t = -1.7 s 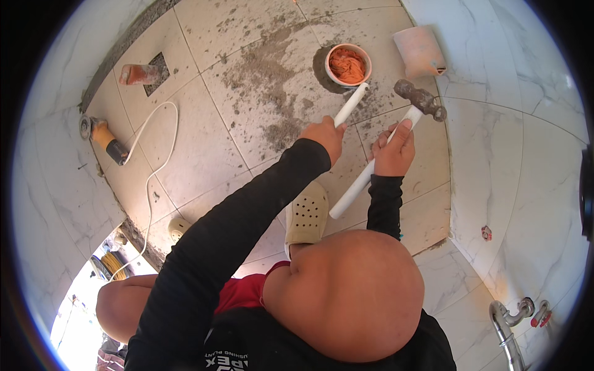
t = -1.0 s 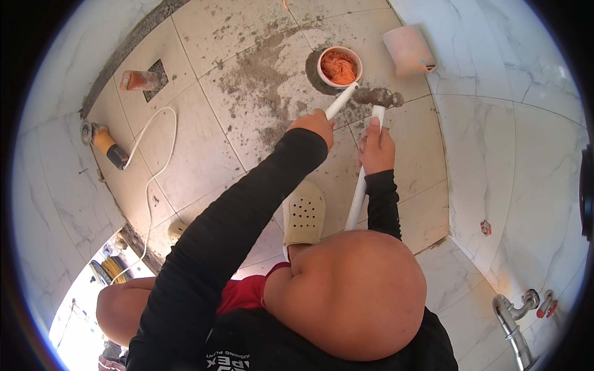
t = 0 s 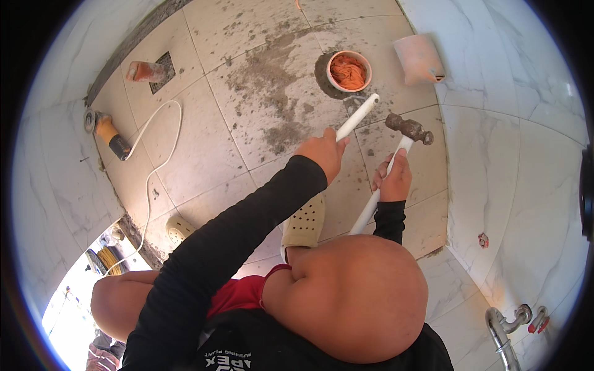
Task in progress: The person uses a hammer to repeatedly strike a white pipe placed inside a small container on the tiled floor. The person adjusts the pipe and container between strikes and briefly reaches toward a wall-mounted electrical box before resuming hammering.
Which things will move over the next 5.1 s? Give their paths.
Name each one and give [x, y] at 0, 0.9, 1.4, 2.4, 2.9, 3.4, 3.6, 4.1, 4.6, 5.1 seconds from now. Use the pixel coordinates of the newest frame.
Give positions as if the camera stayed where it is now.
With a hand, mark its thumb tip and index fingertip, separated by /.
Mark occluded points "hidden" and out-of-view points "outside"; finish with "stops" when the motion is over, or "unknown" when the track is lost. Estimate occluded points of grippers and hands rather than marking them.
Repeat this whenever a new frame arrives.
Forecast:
ball-peen hammer with white handle: [401, 151] [396, 142] [388, 120] [398, 149] [426, 92] [412, 91] [385, 107] [400, 142] [406, 119] [416, 89]
short white pipe-shaped tool: [356, 117] [351, 114] [349, 112] [352, 110] [357, 107] [352, 109] [348, 109] [343, 122] [358, 108] [359, 106]
left hand: [344, 141]/[326, 145] [343, 135]/[326, 141] [342, 131]/[325, 138] [348, 131]/[332, 141] [356, 128]/[344, 141] [362, 132]/[347, 141] [348, 126]/[336, 136] [337, 143]/[324, 147] [358, 126]/[345, 138] [360, 126]/[350, 141]
right hand: [404, 151]/[387, 162] [398, 144]/[383, 156] [381, 125]/[377, 137] [399, 150]/[384, 162] [419, 102]/[409, 111] [398, 98]/[396, 112] [380, 111]/[380, 126] [402, 145]/[387, 157] [405, 122]/[395, 138] [409, 89]/[408, 104]

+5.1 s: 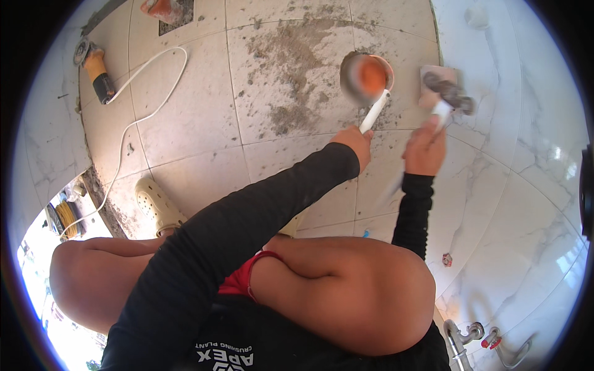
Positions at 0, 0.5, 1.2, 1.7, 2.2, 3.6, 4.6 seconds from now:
ball-peen hammer with white handle: [437, 118] [395, 119] [397, 155] [404, 153] [407, 134] [409, 121] [397, 138]
short white pipe-shaped tool: [374, 111] [363, 115] [348, 116] [369, 119] [367, 113] [367, 115] [344, 111]
left hand: [371, 131]/[354, 141] [365, 131]/[347, 139] [338, 135]/[322, 137] [358, 140]/[339, 144] [361, 134]/[344, 143] [361, 136]/[344, 143] [328, 131]/[315, 133]
right hand: [434, 116]/[423, 126] [389, 118]/[384, 132] [401, 158]/[382, 167] [406, 157]/[388, 163] [409, 137]/[392, 147] [405, 124]/[395, 136] [396, 142]/[381, 153]

